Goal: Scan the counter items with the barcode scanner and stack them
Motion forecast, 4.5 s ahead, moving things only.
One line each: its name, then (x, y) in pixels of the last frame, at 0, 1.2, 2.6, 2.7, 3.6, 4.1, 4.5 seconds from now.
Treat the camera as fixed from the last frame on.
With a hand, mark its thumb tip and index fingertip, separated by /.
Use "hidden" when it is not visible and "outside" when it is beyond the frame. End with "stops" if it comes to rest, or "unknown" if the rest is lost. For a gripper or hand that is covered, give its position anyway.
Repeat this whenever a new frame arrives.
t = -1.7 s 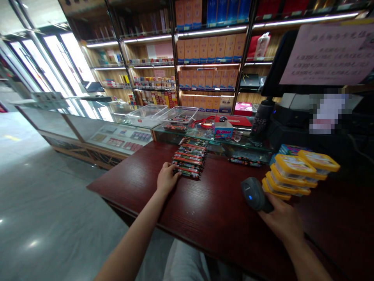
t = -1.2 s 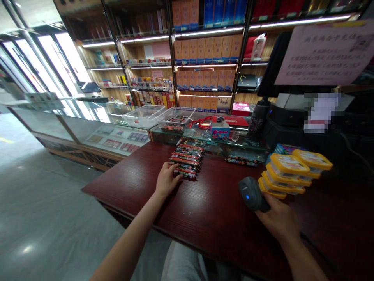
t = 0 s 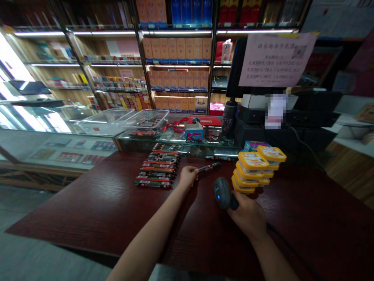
handheld barcode scanner: (224, 194) (225, 195) (229, 199) (229, 200) (227, 197) (225, 196) (225, 195)
wrapped snack stick: (206, 168) (198, 169) (156, 195) (153, 197) (156, 195) (149, 189) (149, 189)
left hand: (200, 169)/(200, 172) (192, 171)/(193, 175) unknown

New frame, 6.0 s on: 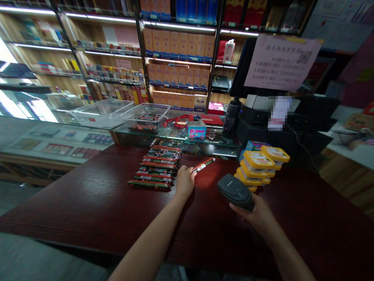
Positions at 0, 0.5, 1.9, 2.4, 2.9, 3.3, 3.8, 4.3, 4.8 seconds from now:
handheld barcode scanner: (236, 191) (230, 191) (230, 196) (228, 193) (260, 200) (278, 206) (245, 199) (226, 188) (228, 187)
wrapped snack stick: (202, 165) (205, 166) (156, 190) (150, 187) stops
yellow-lidded plastic tub: (258, 162) (258, 162) (258, 162) (258, 162) (258, 162) (262, 158) (202, 160) (199, 162) (197, 162)
left hand: (194, 173)/(195, 175) (194, 173)/(197, 170) (143, 174)/(145, 166) (163, 172)/(167, 164) (239, 166)/(244, 155) (250, 163)/(259, 158) (196, 164)/(197, 158) (193, 167)/(194, 163) (191, 168)/(194, 162)
right hand: (231, 203)/(231, 195) (233, 198)/(235, 190) (234, 204)/(235, 196) (233, 203)/(232, 195) (264, 215)/(260, 203) (280, 219)/(275, 208) (242, 213)/(240, 203) (223, 201)/(222, 189) (228, 197)/(228, 187)

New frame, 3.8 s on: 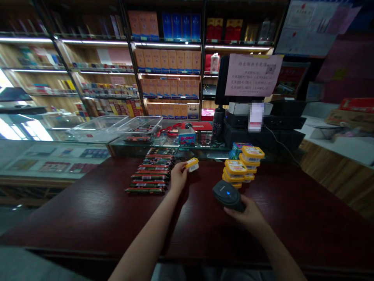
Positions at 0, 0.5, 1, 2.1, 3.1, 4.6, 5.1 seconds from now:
handheld barcode scanner: (228, 195) (212, 188) (215, 186) (216, 192) (250, 199) (214, 191) (212, 193)
yellow-lidded plastic tub: (192, 165) (189, 167) (187, 167) (180, 163) stops
yellow-lidded plastic tub: (236, 167) (236, 167) (236, 167) (236, 167) (234, 165) (184, 161) (179, 157)
left hand: (187, 169)/(188, 164) (185, 172)/(185, 168) (183, 173)/(185, 167) (179, 167)/(180, 169) (227, 170)/(232, 165) (180, 166)/(182, 161) (175, 164)/(179, 158)
right hand: (225, 207)/(225, 199) (209, 199)/(209, 189) (214, 196)/(215, 187) (223, 201)/(221, 193) (254, 211)/(249, 202) (218, 199)/(218, 193) (219, 202)/(216, 195)

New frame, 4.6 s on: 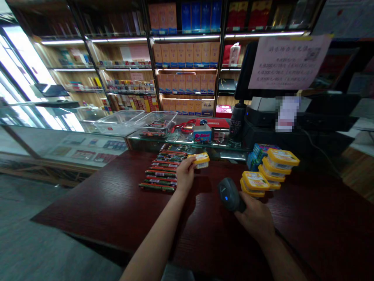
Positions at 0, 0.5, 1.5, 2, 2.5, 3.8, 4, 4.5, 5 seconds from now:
handheld barcode scanner: (231, 195) (229, 198) (229, 197) (276, 209) (279, 206) (236, 203) (235, 204) (237, 202) (278, 196)
yellow-lidded plastic tub: (200, 160) (194, 155) stops
yellow-lidded plastic tub: (255, 181) (255, 181) (255, 181) (255, 181) (238, 173) (197, 148) (194, 144) stops
left hand: (194, 164)/(197, 159) (189, 161)/(193, 156) (191, 162)/(194, 154) (241, 187)/(248, 177) (227, 177)/(232, 175) (190, 153)/(193, 149) (187, 149)/(191, 145) (188, 152)/(190, 145) (246, 194)/(248, 187)
right hand: (236, 206)/(235, 198) (237, 209)/(234, 200) (236, 207)/(234, 199) (281, 224)/(277, 212) (279, 220)/(278, 210) (245, 213)/(240, 202) (246, 214)/(240, 202) (246, 212)/(243, 201) (281, 210)/(284, 205)

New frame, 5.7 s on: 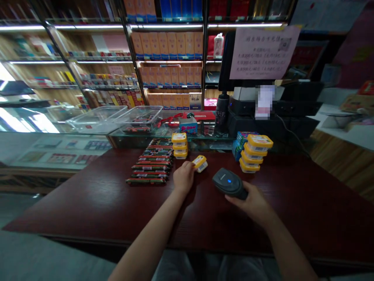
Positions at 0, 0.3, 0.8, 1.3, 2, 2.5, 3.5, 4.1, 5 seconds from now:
handheld barcode scanner: (229, 183) (226, 187) (228, 184) (227, 187) (226, 187) (234, 181) (258, 187) (234, 186) (228, 180)
yellow-lidded plastic tub: (200, 164) (199, 164) (199, 166) (186, 141) (176, 132) stops
yellow-lidded plastic tub: (259, 142) (259, 142) (259, 142) (259, 142) (259, 142) (259, 142) (227, 147) (206, 163) (195, 161)
left hand: (195, 169)/(194, 168) (194, 169)/(194, 168) (192, 170)/(194, 169) (178, 145)/(180, 142) (169, 137)/(173, 135) (204, 149)/(209, 143) (218, 151)/(222, 147) (200, 167)/(202, 164) (192, 167)/(195, 163)
right hand: (228, 198)/(228, 187) (224, 200)/(223, 191) (232, 195)/(232, 187) (235, 194)/(231, 186) (234, 194)/(231, 186) (239, 191)/(239, 185) (260, 199)/(259, 192) (232, 196)/(232, 190) (232, 189)/(232, 183)

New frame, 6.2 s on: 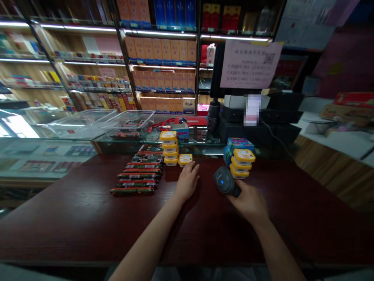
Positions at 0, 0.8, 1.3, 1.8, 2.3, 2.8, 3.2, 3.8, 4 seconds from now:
handheld barcode scanner: (226, 182) (259, 187) (235, 190) (224, 192) (224, 184) (225, 191) stops
yellow-lidded plastic tub: (244, 156) (245, 154) (200, 168) (197, 171) (197, 171) (189, 155) stops
left hand: (197, 176)/(200, 166) (235, 159)/(241, 155) (192, 173)/(195, 168) (191, 175)/(193, 170) (191, 177)/(194, 171) (183, 160)/(188, 154) (184, 161)/(186, 157) (180, 165)/(182, 156) (181, 164)/(182, 155)
right hand: (229, 192)/(230, 186) (261, 198)/(261, 191) (233, 201)/(233, 191) (220, 204)/(219, 195) (227, 195)/(229, 189) (231, 198)/(229, 191) stops

